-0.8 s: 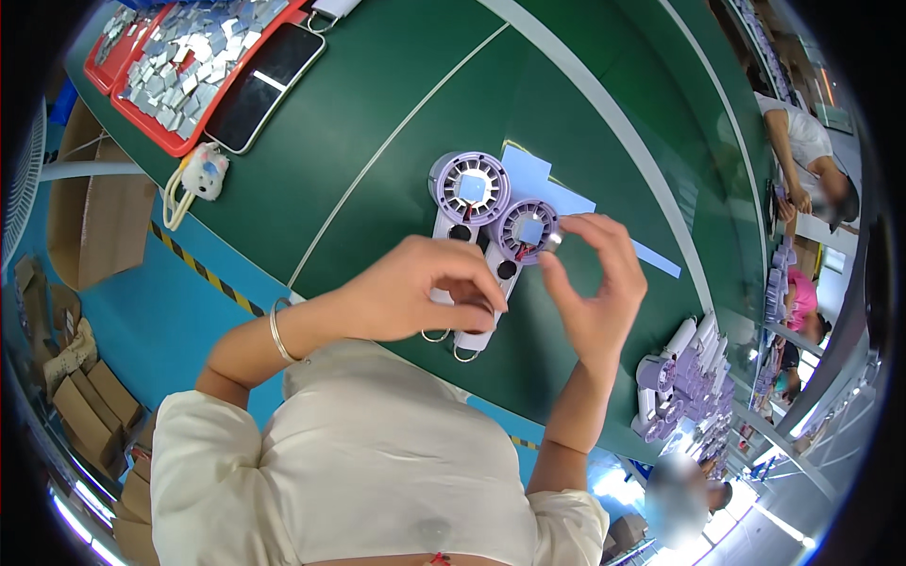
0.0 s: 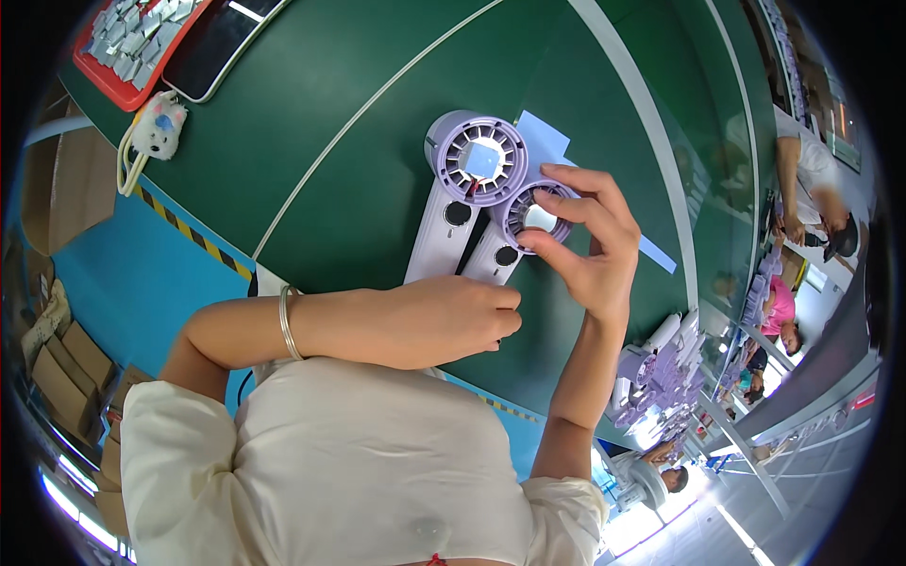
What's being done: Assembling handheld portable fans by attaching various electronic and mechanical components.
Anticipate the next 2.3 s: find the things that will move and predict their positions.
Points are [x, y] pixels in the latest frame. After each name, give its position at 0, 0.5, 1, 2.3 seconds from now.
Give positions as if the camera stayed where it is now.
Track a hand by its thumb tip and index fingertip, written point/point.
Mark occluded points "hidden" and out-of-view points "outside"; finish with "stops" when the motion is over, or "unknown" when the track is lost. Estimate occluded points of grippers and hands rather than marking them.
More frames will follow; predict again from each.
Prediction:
round silver metal cap: hidden [497, 322] [488, 270] [504, 167]
left hand: [485, 353]/[482, 335] [508, 341]/[509, 330] [485, 238]/[501, 294] [462, 281]/[437, 278]
right hand: [518, 238]/[537, 199] [518, 244]/[548, 192] [474, 297]/[516, 256] [488, 187]/[516, 156]

